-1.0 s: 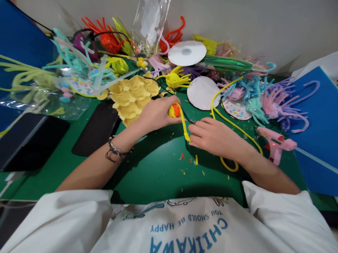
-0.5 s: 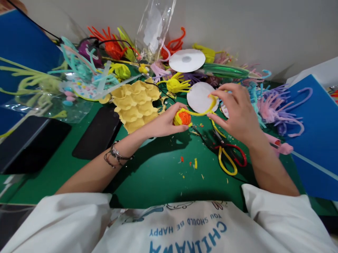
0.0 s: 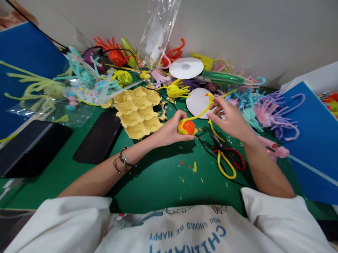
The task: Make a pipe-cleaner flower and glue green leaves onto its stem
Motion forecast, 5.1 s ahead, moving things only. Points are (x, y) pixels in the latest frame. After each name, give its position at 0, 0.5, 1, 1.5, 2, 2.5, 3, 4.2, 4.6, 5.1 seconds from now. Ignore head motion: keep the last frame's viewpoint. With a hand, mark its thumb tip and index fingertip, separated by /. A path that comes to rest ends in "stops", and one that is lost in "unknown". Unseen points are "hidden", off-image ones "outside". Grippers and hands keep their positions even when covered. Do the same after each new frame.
pair of yellow pipe cleaners: (211, 122) (211, 122) (211, 122) (211, 122) (211, 122) (211, 122) (211, 122) (219, 114) (271, 68) hidden
left hand: (194, 137)/(186, 122) (195, 135)/(184, 123) (192, 140)/(189, 126) (190, 135)/(188, 119) (183, 140)/(182, 119) (182, 145)/(181, 125) (185, 145)/(189, 122) (178, 116)/(168, 121) (207, 121)/(208, 107) (226, 117)/(210, 129)
right hand: (206, 115)/(208, 100) (189, 137)/(186, 124) (189, 137)/(187, 129) (189, 134)/(186, 124) (186, 137)/(184, 122) (188, 139)/(185, 123) (192, 136)/(188, 119) (214, 120)/(217, 119) (232, 88)/(224, 98) (234, 84)/(218, 91)

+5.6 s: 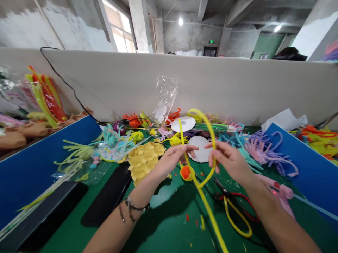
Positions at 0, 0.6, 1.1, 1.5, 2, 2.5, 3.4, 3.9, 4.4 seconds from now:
pair of yellow pipe cleaners: (196, 181) (173, 154) (168, 154) (126, 156) (202, 171) (209, 162) (217, 164) stops
bunch of translucent glue sticks: (129, 145) (129, 145) (129, 145) (129, 145) (129, 145) (129, 145) (130, 146) (130, 144) (118, 124)
left hand: (191, 144)/(197, 152) (167, 132)/(169, 137) (169, 130)/(172, 141) (116, 117)/(123, 126) (208, 171)/(208, 183) (195, 165)/(196, 178) (133, 152)/(127, 145) (124, 150)/(129, 143) (111, 140)/(111, 131)
right hand: (210, 150)/(204, 150) (192, 163)/(198, 176) (188, 172)/(188, 181) (184, 190)/(181, 196) (202, 157)/(192, 169) (231, 133)/(231, 154) (226, 140)/(225, 160) (223, 143)/(221, 161) (220, 144)/(219, 161)

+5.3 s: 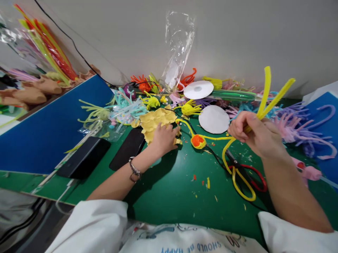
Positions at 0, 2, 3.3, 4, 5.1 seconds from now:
pair of yellow pipe cleaners: (241, 133) hidden (209, 143) (212, 150) (210, 153)
clear bag of green pipe cleaners: (230, 95) (230, 95) (230, 95) (227, 94) (260, 55)
left hand: (177, 146)/(178, 128) (195, 142)/(200, 128) (215, 152)/(213, 151) (207, 154)/(212, 149) (189, 129)/(194, 126)

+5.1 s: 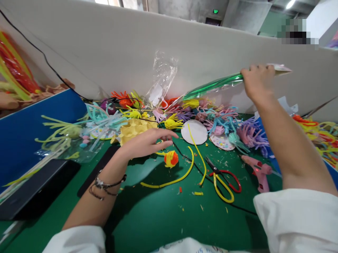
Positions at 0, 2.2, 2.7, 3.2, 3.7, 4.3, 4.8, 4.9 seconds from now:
clear bag of green pipe cleaners: (222, 84) (173, 137) (158, 214) (168, 165) (179, 146) (179, 142) (184, 149) (183, 146)
pink cardboard package header: (279, 70) (315, 181) (263, 242) (209, 243) (191, 193) (184, 195) (187, 204) (187, 203)
right hand: (246, 72)/(241, 76) (330, 146)/(330, 124) (249, 200)/(238, 192) (215, 210)/(206, 189) (207, 184)/(211, 176) (195, 198)/(203, 192) (190, 206)/(203, 201) (191, 204)/(203, 201)

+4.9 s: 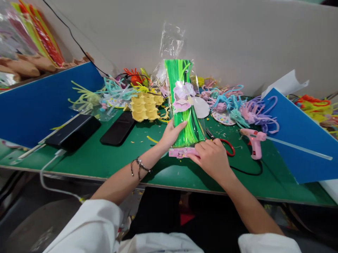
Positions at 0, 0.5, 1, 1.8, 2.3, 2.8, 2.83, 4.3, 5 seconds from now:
clear bag of green pipe cleaners: (183, 103) (177, 103) (167, 102) (170, 111) (177, 118) (168, 119) (168, 120) (179, 144) (160, 138)
pink cardboard package header: (183, 152) (182, 146) (181, 145) (170, 161) (173, 160) (168, 187) (169, 187) hidden hidden
left hand: (188, 121)/(186, 116) (183, 116)/(181, 113) (176, 114)/(175, 110) (178, 127)/(177, 122) (181, 132)/(184, 129) (166, 124)/(170, 123) (167, 124)/(171, 124) (176, 152)/(185, 152) (178, 145)/(184, 141)
right hand: (187, 153)/(198, 153) (185, 148)/(195, 147) (185, 144)/(193, 143) (167, 161)/(183, 157) (171, 167)/(183, 168) (168, 190)/(187, 188) (169, 189)/(188, 189) (202, 221)/(197, 204) (202, 157)/(202, 159)

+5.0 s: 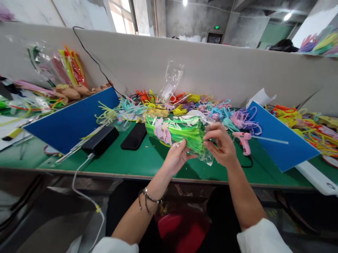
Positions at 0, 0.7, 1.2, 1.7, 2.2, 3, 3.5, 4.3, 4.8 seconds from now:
clear bag of green pipe cleaners: (177, 134) (165, 142) (159, 135) (158, 134) (165, 134) (171, 128) (167, 118) (196, 108) (196, 108)
pair of lime green pipe cleaners: hidden hidden hidden hidden hidden (271, 125) (315, 129) (247, 134) (216, 140)
left hand: (188, 138)/(190, 138) (200, 147)/(194, 151) (203, 145)/(198, 145) (202, 145)/(198, 148) (200, 140)/(196, 143) (185, 137)/(178, 142) (174, 121)/(172, 128) (230, 114)/(235, 129) (215, 151)/(213, 159)
right hand: (205, 141)/(205, 141) (213, 137)/(209, 137) (206, 139)/(205, 136) (204, 142)/(205, 139) (211, 134)/(207, 135) outside/(334, 150) outside (275, 128)/(265, 130) (249, 127)/(238, 122)

